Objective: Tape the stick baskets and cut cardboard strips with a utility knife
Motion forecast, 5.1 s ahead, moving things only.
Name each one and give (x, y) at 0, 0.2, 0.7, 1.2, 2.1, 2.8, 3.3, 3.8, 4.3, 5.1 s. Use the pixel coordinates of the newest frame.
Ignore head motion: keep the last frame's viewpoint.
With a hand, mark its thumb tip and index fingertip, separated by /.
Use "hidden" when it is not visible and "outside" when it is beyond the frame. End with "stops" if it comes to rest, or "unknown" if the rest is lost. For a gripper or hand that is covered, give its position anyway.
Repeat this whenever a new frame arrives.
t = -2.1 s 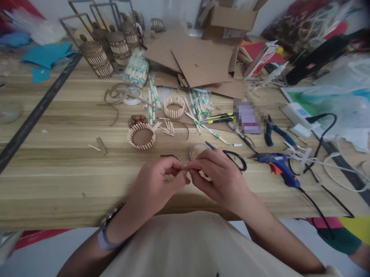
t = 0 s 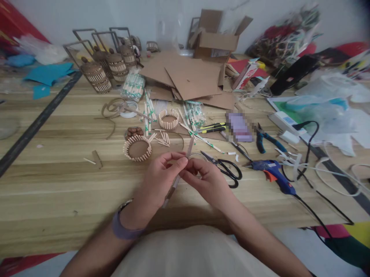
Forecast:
thin cardboard strip: (181, 169) (188, 170) (190, 167) (182, 163) (183, 172) (182, 175) (184, 175) (185, 160) (185, 164) (183, 173)
left hand: (188, 157)/(187, 159) (188, 163)/(186, 157) (182, 175)/(185, 181) (174, 169)/(177, 173) (177, 174)/(183, 179) (174, 177)/(179, 181) (177, 177)/(181, 180) (180, 170)/(181, 174) (185, 167)/(177, 158) (178, 179)/(178, 182)
right hand: (179, 172)/(181, 178) (191, 159)/(200, 169) (195, 159)/(204, 169) (186, 170)/(183, 171) (187, 173)/(185, 178) (217, 158)/(215, 161) (200, 163)/(200, 168) (239, 155)/(235, 155) (179, 175)/(182, 177) (186, 169)/(189, 175)

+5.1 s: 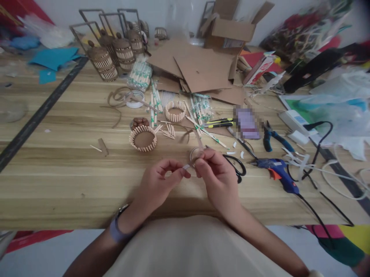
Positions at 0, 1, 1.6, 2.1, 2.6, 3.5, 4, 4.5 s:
thin cardboard strip: (190, 164) (180, 155) (186, 159) (189, 165) (189, 167) (187, 168) (187, 168) (98, 143)
left hand: (184, 170)/(184, 172) (175, 163)/(176, 166) (180, 164)/(187, 166) (182, 167)/(188, 171) (184, 171)/(188, 174) (180, 174)/(183, 176) (175, 170)/(183, 178) (147, 142)/(151, 151)
right hand: (194, 160)/(196, 166) (189, 158)/(191, 164) (192, 163)/(188, 166) (195, 165)/(188, 171) (198, 163)/(192, 172) (193, 169)/(193, 178) (198, 168)/(199, 183) (215, 138)/(217, 147)

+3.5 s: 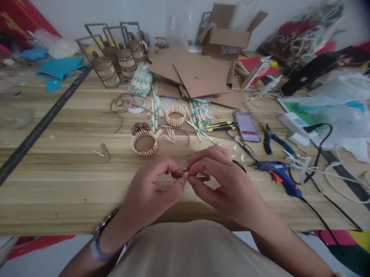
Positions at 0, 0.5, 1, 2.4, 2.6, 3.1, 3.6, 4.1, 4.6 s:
thin cardboard strip: (186, 172) (186, 172) (101, 149) (192, 162) (189, 154) (189, 154) (188, 159) (190, 162) (191, 165)
left hand: (180, 178)/(182, 179) (174, 174)/(182, 181) (147, 147)/(151, 156) (184, 163)/(187, 168) (179, 158)/(183, 163) (181, 159)/(188, 162) (185, 160)/(189, 163) (184, 160)/(190, 167) (185, 162)/(189, 168)
right hand: (192, 173)/(192, 182) (196, 171)/(198, 186) (211, 143)/(213, 151) (194, 155)/(199, 162) (198, 156)/(200, 154) (195, 158)/(189, 158) (195, 159)/(191, 165) (195, 160)/(190, 167) (196, 163)/(191, 169)

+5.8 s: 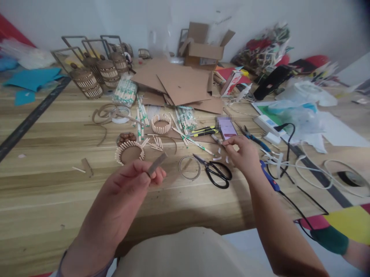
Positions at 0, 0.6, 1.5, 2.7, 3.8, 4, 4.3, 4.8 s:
thin cardboard strip: (156, 165) (163, 173) (200, 174) (199, 188) (197, 183) (196, 182) (196, 187) (194, 187)
round stick basket with cardboard base: (129, 153) (129, 153) (156, 189) hidden (167, 168) (169, 169) (165, 182) (167, 202)
left hand: (150, 173)/(151, 179) (166, 180)/(164, 188) (151, 191)/(148, 191) unknown
right hand: (226, 145)/(223, 146) (162, 193)/(166, 195) (190, 181)/(196, 186) (181, 187)/(188, 187) (174, 165)/(181, 170) (174, 165)/(183, 169) (173, 174)/(184, 177) (179, 184)/(188, 187)

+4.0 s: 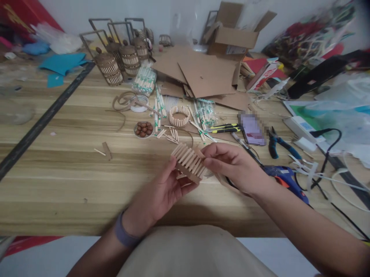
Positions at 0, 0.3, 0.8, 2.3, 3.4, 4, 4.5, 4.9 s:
thin cardboard strip: (223, 182) (223, 186) (217, 185) (195, 203) (189, 190) (191, 177) (189, 178) (190, 183)
round stick basket with cardboard base: (188, 163) (189, 177) (187, 197) (181, 212) (181, 196) (179, 190) (177, 184) (181, 185)
left hand: (179, 153)/(191, 158) (174, 154)/(176, 146) (195, 194)/(187, 196) (190, 208)/(177, 212) (181, 185)/(182, 181) unknown
right hand: (200, 160)/(206, 166) (199, 169)/(207, 173) (202, 180)/(209, 185) (200, 202)/(205, 207) (194, 189)/(194, 197) (196, 177)/(193, 170) (195, 172)/(189, 169) (198, 176)/(195, 183)

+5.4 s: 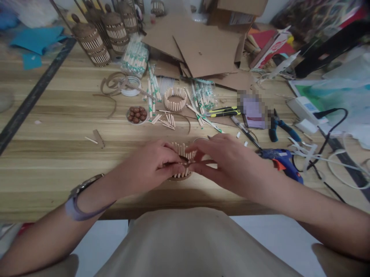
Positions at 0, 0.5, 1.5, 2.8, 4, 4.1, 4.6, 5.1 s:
thin cardboard strip: (194, 162) (191, 169) (203, 169) (186, 177) (194, 186) (193, 188) (188, 181) (184, 166)
round stick basket with cardboard base: (177, 162) (179, 171) (182, 169) (183, 178) (185, 183) (184, 184) (189, 174) (180, 169)
left hand: (186, 166)/(179, 179) (181, 172)/(168, 183) (183, 164)/(174, 179) (182, 180)/(180, 177) (185, 191)/(174, 201) (186, 193)/(173, 203) (186, 189)/(190, 184) (180, 169)/(177, 176)
right hand: (193, 162)/(190, 157) (202, 159)/(192, 160) (201, 155)/(195, 154) (200, 172)/(199, 182) (203, 174)/(196, 177) (203, 175)/(198, 181) (200, 180)/(191, 183) (189, 180)/(182, 165)

